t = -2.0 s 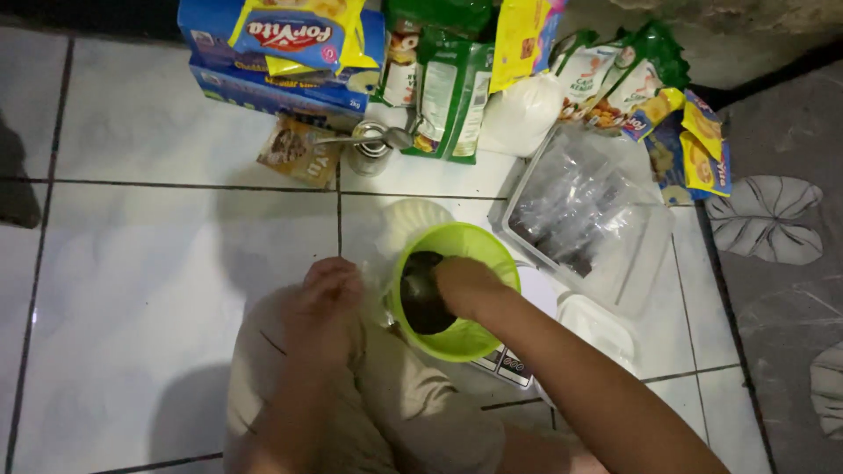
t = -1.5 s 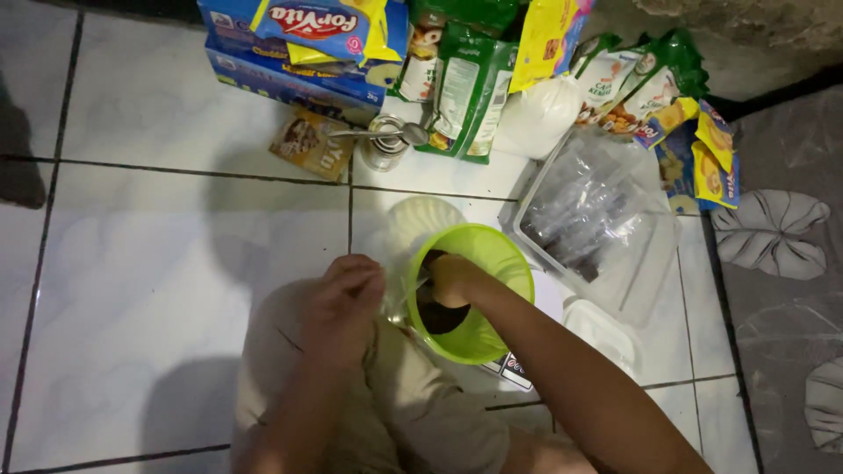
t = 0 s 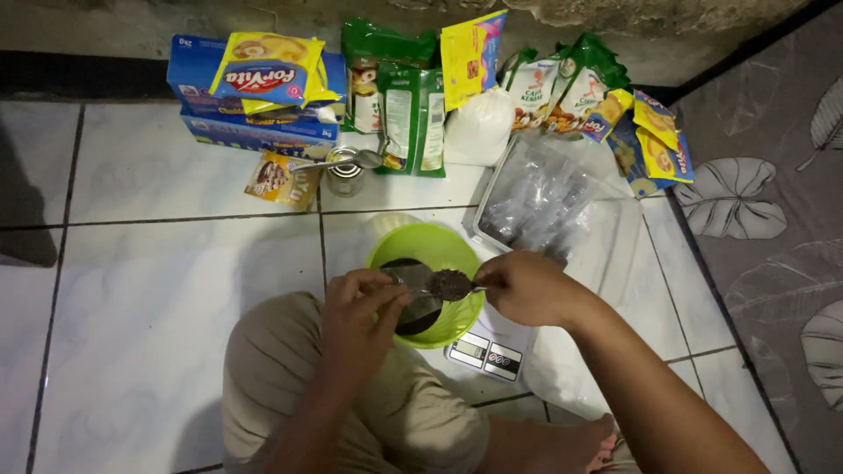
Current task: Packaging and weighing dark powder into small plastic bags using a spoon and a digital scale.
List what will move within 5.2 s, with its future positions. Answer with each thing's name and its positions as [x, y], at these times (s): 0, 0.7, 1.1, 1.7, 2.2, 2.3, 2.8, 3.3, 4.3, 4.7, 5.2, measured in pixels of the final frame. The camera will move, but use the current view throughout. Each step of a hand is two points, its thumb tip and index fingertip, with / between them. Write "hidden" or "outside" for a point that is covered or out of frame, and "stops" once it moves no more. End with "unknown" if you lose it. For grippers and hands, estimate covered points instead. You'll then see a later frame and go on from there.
metal spoon: [461, 286] [432, 274] [418, 270] [425, 279] [430, 287] [440, 282] [446, 276] [403, 275] [411, 282] stops
small clear plastic bag: [411, 287] [394, 277] [387, 286] [382, 282] [390, 286] [392, 284] [393, 283] [393, 283] [464, 352] [537, 382] [553, 431]
left hand: [405, 292]/[406, 291] [376, 289]/[381, 287] [361, 294]/[362, 289] [364, 290]/[365, 284] [375, 297]/[374, 290] [379, 297]/[377, 289] [382, 288]/[381, 282] [375, 289]/[377, 284] [463, 346]/[473, 338] [496, 391]/[494, 366] [529, 428]/[526, 415]
right hand: [485, 290]/[475, 290] [472, 294]/[458, 283] [442, 278]/[446, 280] [407, 293]/[415, 292] [436, 286]/[430, 287] [452, 279]/[445, 280] [468, 277]/[463, 279] [446, 295]/[444, 302] [552, 372]/[487, 305] [577, 372]/[560, 355] [610, 413]/[554, 383]

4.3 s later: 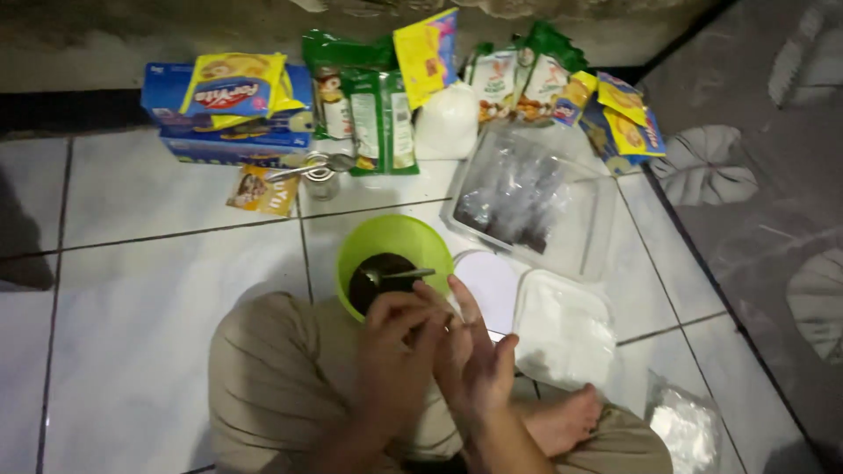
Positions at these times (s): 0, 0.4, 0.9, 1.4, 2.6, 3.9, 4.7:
small clear plastic bag: [432, 325] [512, 353] [530, 399] [530, 340] [496, 290] [453, 304] [434, 296]
left hand: [432, 320]/[440, 311] [474, 366]/[472, 343] [510, 400]/[508, 388] [480, 375]/[495, 386] [515, 416]/[515, 413] [454, 330]/[461, 322] [431, 318]/[455, 336]
right hand: [512, 335]/[453, 281] [548, 339]/[533, 326] [577, 373]/[526, 352] [562, 327]/[546, 322] [535, 281]/[541, 280] [450, 279]/[428, 277] [429, 256]/[417, 258]

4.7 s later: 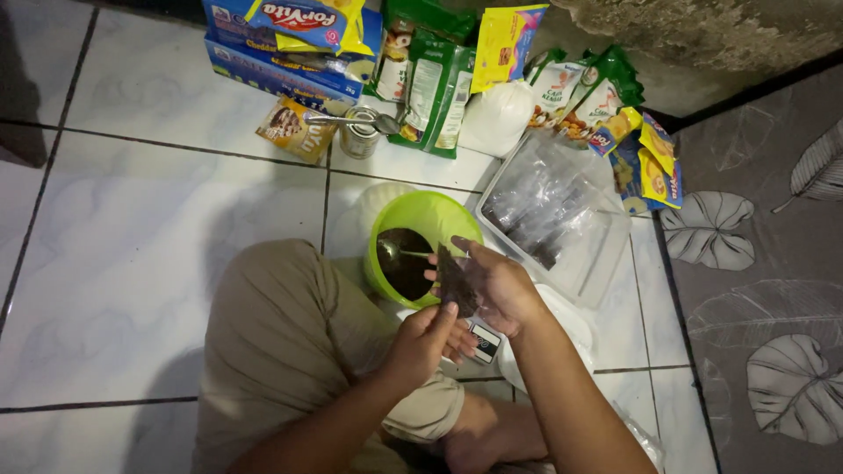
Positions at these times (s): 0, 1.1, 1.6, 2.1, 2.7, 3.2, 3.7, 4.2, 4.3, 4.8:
small clear plastic bag: [460, 283] [461, 284] [459, 285] [462, 291] [540, 308] [504, 294] [505, 293] [502, 291] [505, 292] [510, 335]
left hand: [452, 304]/[468, 327] [456, 307]/[470, 329] [456, 308]/[469, 330] [455, 312]/[458, 301] [488, 417]/[492, 404] [489, 421]/[497, 405] [500, 419]/[503, 405] [502, 417]/[504, 405] [501, 418]/[505, 406] [488, 352]/[483, 324]
right hand: [469, 243]/[449, 242] [470, 245]/[451, 243] [470, 248]/[451, 245] [499, 278]/[477, 261] [567, 297]/[549, 295] [533, 292]/[526, 292] [541, 290]/[538, 302] [531, 294]/[528, 301] [531, 295]/[530, 302] [545, 313]/[548, 318]

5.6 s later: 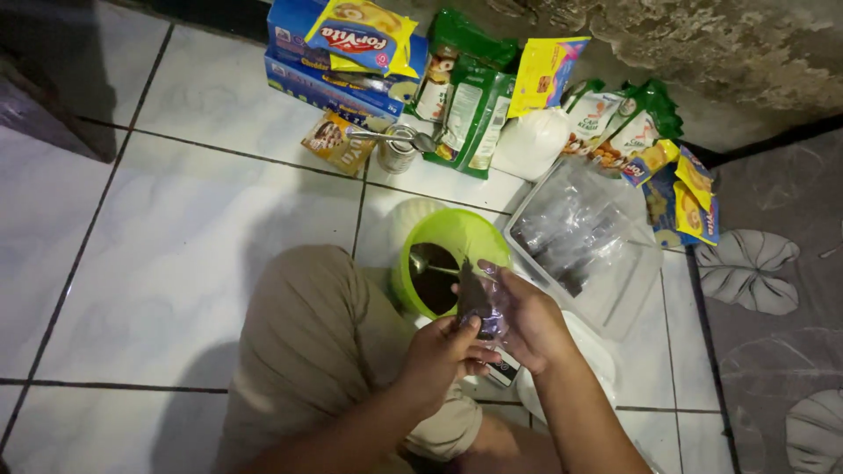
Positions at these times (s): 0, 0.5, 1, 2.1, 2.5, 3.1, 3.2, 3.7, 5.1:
small clear plastic bag: [481, 300] [482, 302] [484, 306] [522, 337] [561, 332] [528, 310] [528, 310] [531, 311] [519, 346]
left hand: [477, 318]/[487, 326] [480, 321]/[488, 330] [482, 324]/[490, 332] [487, 316]/[498, 318] [517, 451]/[517, 439] [510, 447]/[511, 429] [513, 447]/[511, 431] [513, 447]/[515, 428] [499, 351]/[496, 352]
right hand: [504, 268]/[477, 268] [503, 273]/[482, 268] [508, 278]/[485, 269] [579, 333]/[569, 327] [589, 322]/[579, 324] [573, 315]/[559, 321] [576, 315]/[561, 322] [577, 316]/[562, 323] [559, 316]/[544, 307]

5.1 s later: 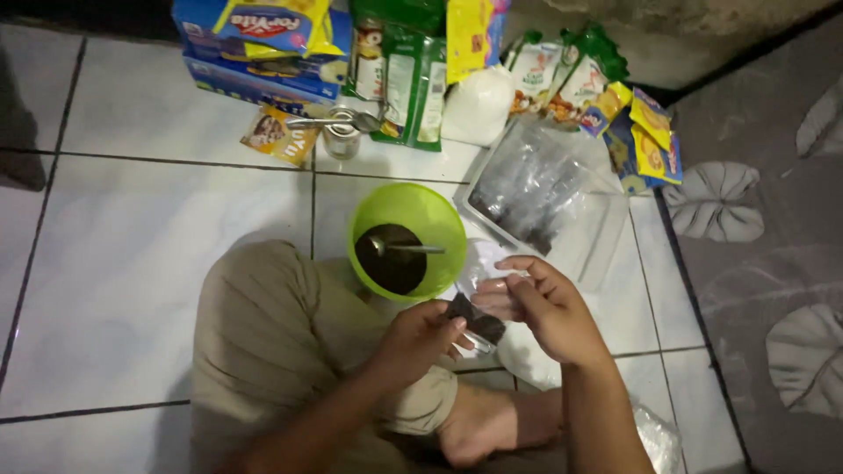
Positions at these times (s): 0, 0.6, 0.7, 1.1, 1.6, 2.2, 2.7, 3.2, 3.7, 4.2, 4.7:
small clear plastic bag: [479, 312] [447, 275] [447, 274] [445, 274] [444, 275] [445, 273] [476, 304] [502, 282] stops
left hand: [462, 321]/[461, 322] [438, 296]/[446, 307] [438, 296]/[447, 308] [438, 297]/[445, 309] [439, 298]/[448, 310] [433, 300]/[445, 291] [431, 299]/[441, 289] [495, 409]/[491, 401] [491, 406]/[482, 398] stops
right hand: [512, 276]/[497, 269] [456, 236]/[430, 237] [455, 238]/[430, 237] [456, 240]/[434, 240] [454, 239]/[435, 239] [475, 261]/[457, 246] [523, 294]/[515, 290] [540, 275]/[529, 274] [544, 280]/[538, 286] [545, 281]/[537, 287] [533, 283]/[535, 289]

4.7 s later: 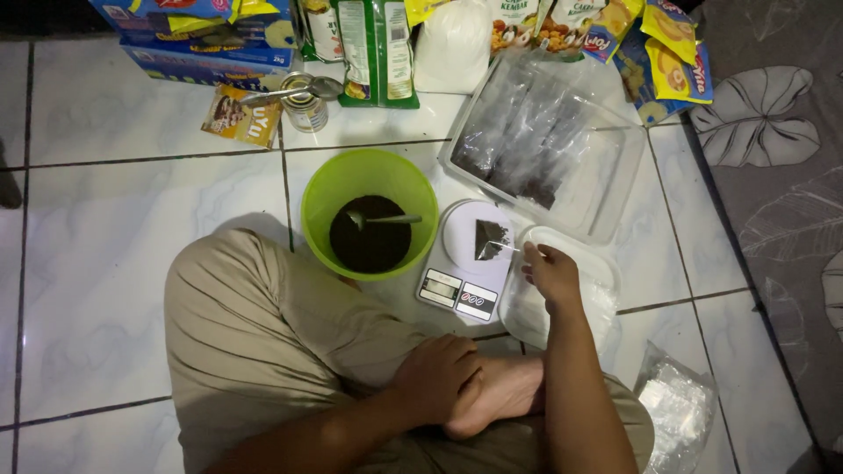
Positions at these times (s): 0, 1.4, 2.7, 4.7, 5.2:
right hand: [528, 242]/[534, 248] [515, 246]/[517, 239] [527, 249]/[535, 240] [575, 169]/[577, 164] [531, 200]/[522, 206]

